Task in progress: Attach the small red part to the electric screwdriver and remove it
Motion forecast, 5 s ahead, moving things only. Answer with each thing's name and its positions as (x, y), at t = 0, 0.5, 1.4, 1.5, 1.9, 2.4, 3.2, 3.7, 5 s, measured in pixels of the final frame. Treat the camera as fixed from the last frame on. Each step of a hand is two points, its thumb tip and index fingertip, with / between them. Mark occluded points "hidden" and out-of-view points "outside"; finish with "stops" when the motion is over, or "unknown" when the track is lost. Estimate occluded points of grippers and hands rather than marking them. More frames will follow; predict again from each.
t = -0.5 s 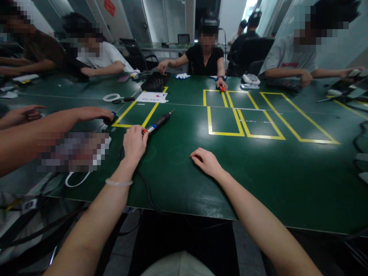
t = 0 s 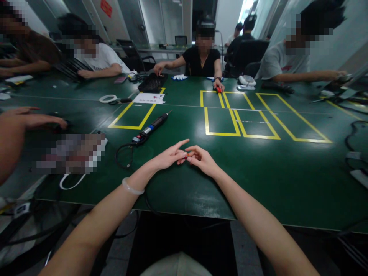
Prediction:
black and blue electric screwdriver: (150, 129) (150, 129) (151, 127) (151, 127) (159, 128) (192, 138) (196, 142) (187, 137) (145, 126)
small red part: (185, 156) (188, 154) (187, 155) (188, 154) (188, 155) (188, 153) (188, 154) (174, 147) (137, 135)
left hand: (187, 153)/(189, 140) (187, 155)/(186, 153) (147, 142)/(136, 136) (147, 142)/(138, 137) (156, 143)/(148, 139) (185, 155)/(179, 147) (190, 157)/(183, 150) (175, 150)/(170, 141) (139, 136)/(136, 133)

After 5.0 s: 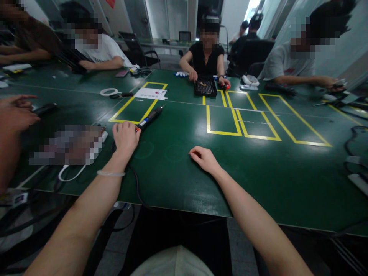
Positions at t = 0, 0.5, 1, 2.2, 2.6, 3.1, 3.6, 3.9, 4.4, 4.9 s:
black and blue electric screwdriver: (146, 121) (147, 122) (147, 122) (146, 122) (148, 122) (172, 128) (197, 140) stops
small red part: (138, 130) (170, 137) (187, 152) (189, 152) (189, 152) (187, 153) (191, 152) stops
left hand: (140, 131)/(136, 128) (170, 131)/(173, 129) (187, 149)/(189, 145) (143, 134)/(128, 129) (145, 138)/(137, 136) (166, 144)/(161, 140) (187, 157)/(184, 149) stops
right hand: (192, 155)/(190, 156) (191, 155)/(189, 154) (187, 157)/(187, 154) (189, 154)/(190, 153) (189, 154)/(190, 153) (188, 155)/(191, 154) (192, 153)/(197, 153) (191, 154)/(195, 153) (192, 155)/(190, 151) (192, 152)/(190, 153)

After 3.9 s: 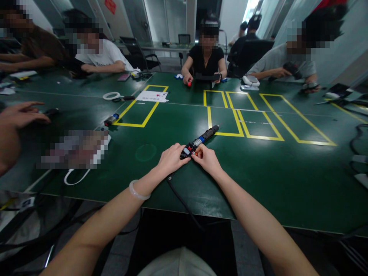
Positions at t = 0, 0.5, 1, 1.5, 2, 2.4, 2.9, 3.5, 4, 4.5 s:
black and blue electric screwdriver: (199, 141) (199, 141) (199, 141) (198, 138) (169, 128) (151, 123) stops
small red part: (193, 153) (192, 153) (192, 152) (186, 147) (159, 138) (145, 134) (143, 132) (186, 149) (192, 151) (191, 152)
left hand: (190, 158)/(186, 151) (189, 158)/(186, 148) (192, 157)/(186, 149) (187, 151)/(183, 143) (160, 140)/(155, 135) (147, 136)/(139, 131) (147, 134)/(143, 132) (188, 146)/(190, 138) (186, 151)/(190, 147) (190, 152)/(189, 151)
right hand: (193, 156)/(197, 155) (194, 157)/(192, 153) (194, 154)/(192, 155) (196, 154)/(193, 153) (196, 155)/(193, 155) (195, 156)/(193, 156) (195, 155)/(193, 157) (191, 157)/(190, 151) stops

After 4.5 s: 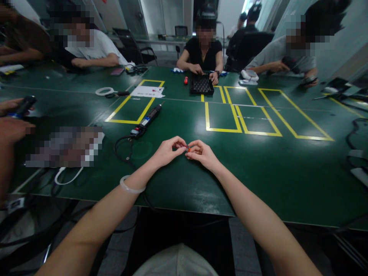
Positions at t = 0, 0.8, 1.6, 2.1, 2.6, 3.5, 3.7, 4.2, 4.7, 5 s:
black and blue electric screwdriver: (147, 120) (146, 121) (184, 132) (196, 138) (197, 137) (177, 129) (159, 123) (145, 120) stops
small red part: (187, 149) (186, 150) (188, 149) (190, 149) (190, 149) (166, 140) (151, 134) (139, 131) (140, 124) (175, 136)
left hand: (187, 149)/(186, 147) (143, 136)/(133, 131) (176, 148)/(171, 140) (186, 155)/(182, 146) (190, 154)/(184, 144) (167, 143)/(163, 135) (153, 137)/(146, 131) (142, 133)/(135, 126) (141, 124)/(141, 123) (176, 132)/(180, 130)
right hand: (187, 154)/(189, 148) (188, 153)/(189, 151) (189, 152)/(191, 150) (191, 153)/(194, 151) (193, 151)/(190, 152) (195, 150)/(192, 149) (195, 150)/(192, 150) (194, 150)/(192, 151) (194, 151)/(191, 152) (192, 152)/(190, 151)

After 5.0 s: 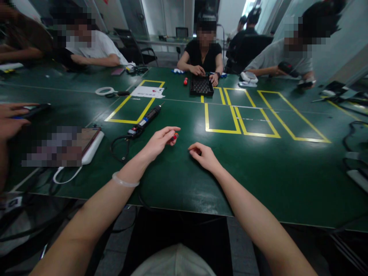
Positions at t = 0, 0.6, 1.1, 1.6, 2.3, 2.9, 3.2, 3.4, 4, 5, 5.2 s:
black and blue electric screwdriver: (144, 121) (144, 121) (144, 121) (144, 121) (144, 121) (172, 128) (191, 136) (196, 140) (195, 140) (171, 129) (152, 123)
small red part: (174, 136) (187, 149) (189, 147) (188, 148) (189, 147) (187, 149) (188, 150) (189, 152) (187, 151) (160, 138) (143, 133)
left hand: (176, 132)/(179, 131) (186, 145)/(190, 141) (189, 149)/(189, 147) (186, 143)/(187, 149) (142, 135)/(133, 131) (166, 144)/(160, 136) (181, 153)/(178, 143) (184, 156)/(182, 145) (184, 157)/(183, 145) (161, 141)/(156, 134) (146, 135)/(140, 131)

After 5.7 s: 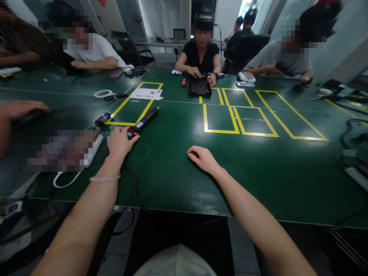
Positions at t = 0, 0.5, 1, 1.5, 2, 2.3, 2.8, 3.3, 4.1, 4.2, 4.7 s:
small red part: (137, 134) (136, 134) (134, 131) (183, 148) (188, 150) (187, 149) (187, 148) (188, 149) (187, 151) stops
left hand: (139, 135)/(131, 129) (139, 136)/(134, 132) (135, 132)/(132, 130) (184, 144)/(187, 141) (187, 150)/(187, 147) (187, 150)/(184, 150) (186, 150)/(186, 148) (186, 151)/(186, 149) (187, 152)/(186, 151) (186, 153)/(186, 151) (176, 144)/(176, 143)
right hand: (189, 154)/(187, 156) (189, 154)/(187, 156) (189, 155)/(187, 156) (188, 154)/(187, 148) (189, 150)/(189, 150) (188, 152)/(189, 148) (189, 150)/(190, 148) (190, 148)/(190, 149) stops

